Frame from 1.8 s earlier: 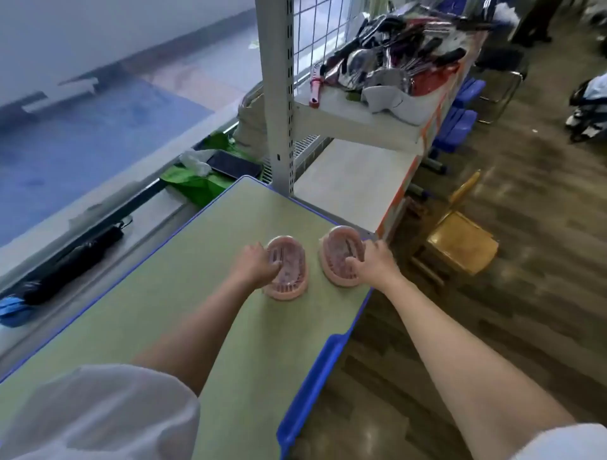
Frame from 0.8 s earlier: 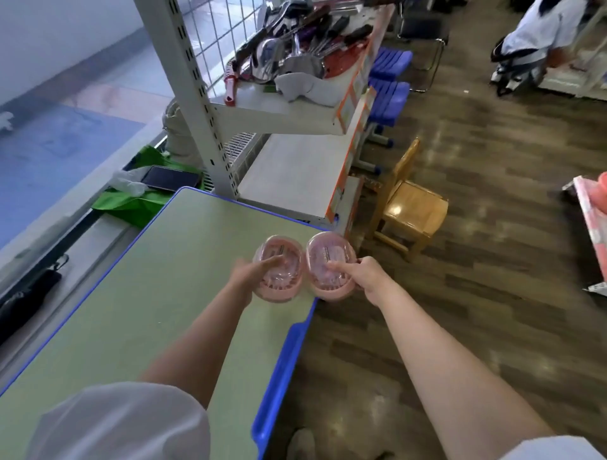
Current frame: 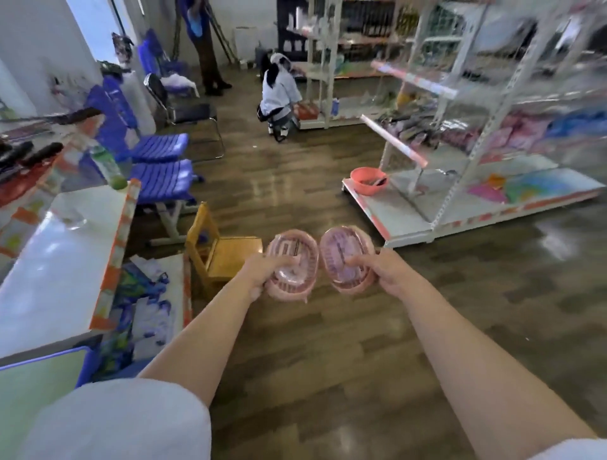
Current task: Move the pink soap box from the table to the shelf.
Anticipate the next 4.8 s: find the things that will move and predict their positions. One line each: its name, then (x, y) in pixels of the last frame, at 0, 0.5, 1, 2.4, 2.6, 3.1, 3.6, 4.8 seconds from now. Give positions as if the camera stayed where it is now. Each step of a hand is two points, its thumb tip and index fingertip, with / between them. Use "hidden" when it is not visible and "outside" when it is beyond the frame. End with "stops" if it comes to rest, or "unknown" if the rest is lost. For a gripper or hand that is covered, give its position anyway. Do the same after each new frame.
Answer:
pink oval soap box: (292, 265) (419, 235) (499, 171) (577, 124) (579, 108) (571, 112) (599, 93) (514, 86)
pink oval soap box: (347, 259) (497, 246) (589, 177) outside outside outside outside (536, 80)
left hand: (302, 263)/(292, 260) (438, 232)/(425, 229) (514, 163)/(508, 163) (593, 115)/(583, 117) (596, 99)/(584, 101) (585, 104)/(577, 104) outside/(602, 84) (523, 79)/(512, 84)
right hand: (341, 262)/(353, 257) (496, 242)/(500, 248) (589, 169)/(597, 182) outside outside outside outside (544, 72)/(533, 83)

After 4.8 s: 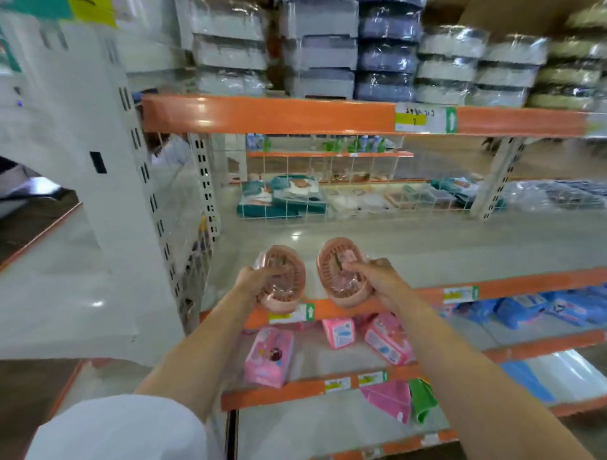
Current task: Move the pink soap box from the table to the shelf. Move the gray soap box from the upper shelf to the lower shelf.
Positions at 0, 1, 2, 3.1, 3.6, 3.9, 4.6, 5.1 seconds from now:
pink oval soap box: (282, 278) (268, 251) (267, 246) stops
pink oval soap box: (343, 271) (310, 244) stops
gray rectangular soap box: (320, 19) (320, 19) (320, 19) (320, 19) (320, 19) (320, 19) (320, 19) outside
left hand: (289, 270)/(275, 275) (279, 235)/(265, 253) (292, 267)/(280, 253) (329, 89)/(318, 58) (306, 59)/(293, 37) (282, 44)/(267, 25) (260, 13)/outside outside/(202, 1)
right hand: (339, 265)/(351, 269) (319, 228)/(325, 243) (355, 268)/(358, 259) (405, 108)/(395, 73) (378, 59)/(376, 46) (361, 28)/(362, 17) outside outside

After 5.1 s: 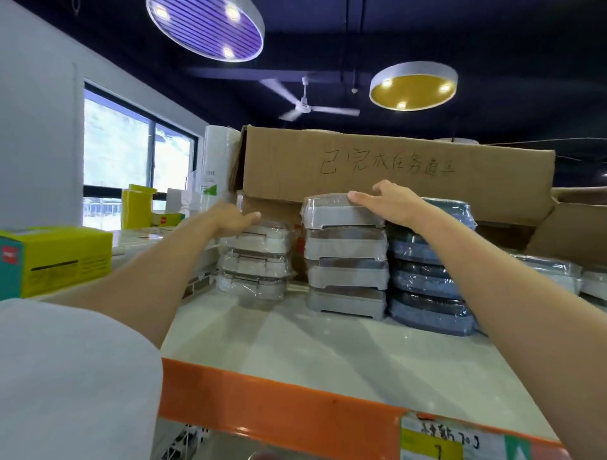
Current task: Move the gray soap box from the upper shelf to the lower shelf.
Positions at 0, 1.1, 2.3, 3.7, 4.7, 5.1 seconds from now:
clear wrapped white soap box: (260, 236) (266, 231) (210, 308) outside outside outside
gray rectangular soap box: (341, 211) (333, 209) (337, 354) outside outside outside
left hand: (260, 211)/(237, 218) (273, 213)/(242, 217) (202, 289)/(177, 279) outside outside outside
right hand: (347, 192)/(374, 185) (330, 203)/(368, 198) (393, 296)/(383, 313) outside outside outside

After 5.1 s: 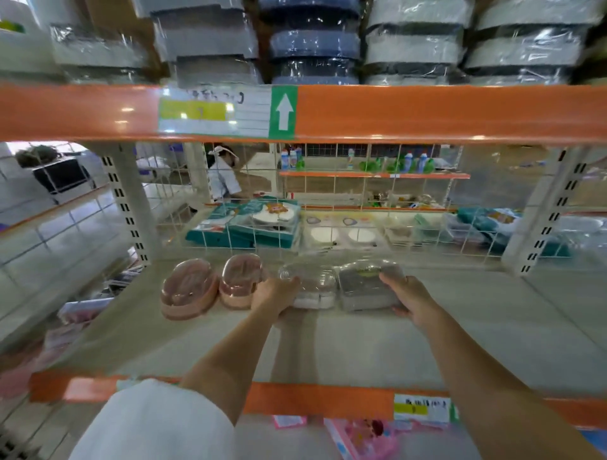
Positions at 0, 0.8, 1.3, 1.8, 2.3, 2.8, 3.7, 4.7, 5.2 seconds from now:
clear wrapped white soap box: (308, 286) (296, 283) stops
clear wrapped white soap box: (100, 47) (100, 47) (100, 47) (100, 47) (100, 47) (100, 47) (102, 53) (113, 54) (76, 52)
gray rectangular soap box: (190, 6) (190, 6) (190, 6) (190, 6) (190, 6) (190, 6) outside outside (154, 8)
right hand: (378, 274)/(387, 284) (360, 302)/(381, 301) (221, 354)/(260, 326) outside outside outside/(193, 25) outside outside outside

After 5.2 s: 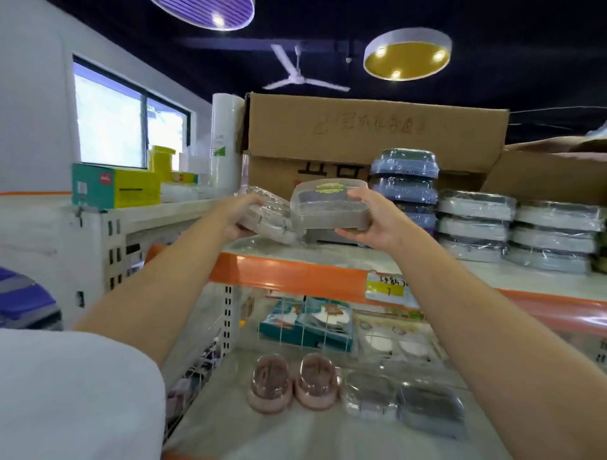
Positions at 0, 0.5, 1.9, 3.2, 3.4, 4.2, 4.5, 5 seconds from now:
clear wrapped white soap box: (267, 214) (249, 217) (321, 409) (364, 428) (366, 428) (373, 421) stops
gray rectangular soap box: (330, 205) (335, 209) (430, 413) (438, 438) (437, 437) (444, 429) stops
left hand: (269, 205)/(265, 202) (255, 210)/(246, 205) (311, 405)/(309, 408) (356, 420)/(342, 428) (357, 424)/(338, 426) (340, 438)/(340, 408) (311, 447)/(304, 422) (258, 338)/(252, 314)
right hand: (343, 196)/(345, 197) (352, 198)/(358, 198) (460, 418)/(460, 411) (464, 433)/(466, 450) (463, 428)/(468, 453) (469, 452)/(474, 442) outside/(421, 459) (317, 381)/(331, 347)

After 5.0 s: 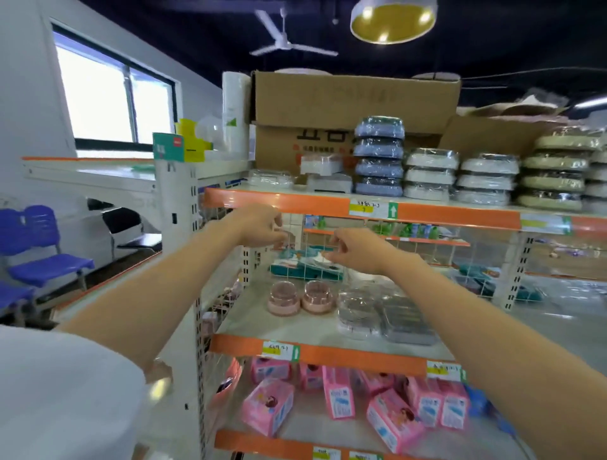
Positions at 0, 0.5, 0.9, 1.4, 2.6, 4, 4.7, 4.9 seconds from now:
clear wrapped white soap box: (271, 179) (271, 179) (271, 179) (271, 179) (275, 182) (284, 164) (325, 208) (341, 232)
gray rectangular soap box: (322, 165) (322, 165) (322, 165) (321, 165) (324, 172) (340, 168) (389, 213) (404, 234)
left hand: (288, 233)/(281, 225) (269, 182)/(262, 174) (272, 174)/(263, 169) (269, 167)/(255, 167) (271, 175)/(254, 181) (275, 153)/(273, 156) (316, 202)/(314, 199) (332, 225)/(331, 225)
right hand: (322, 253)/(329, 241) (329, 186)/(337, 181) (339, 172)/(352, 182) (336, 156)/(349, 168) (328, 156)/(334, 168) (340, 151)/(345, 162) (399, 208)/(401, 219) (419, 238)/(421, 243)

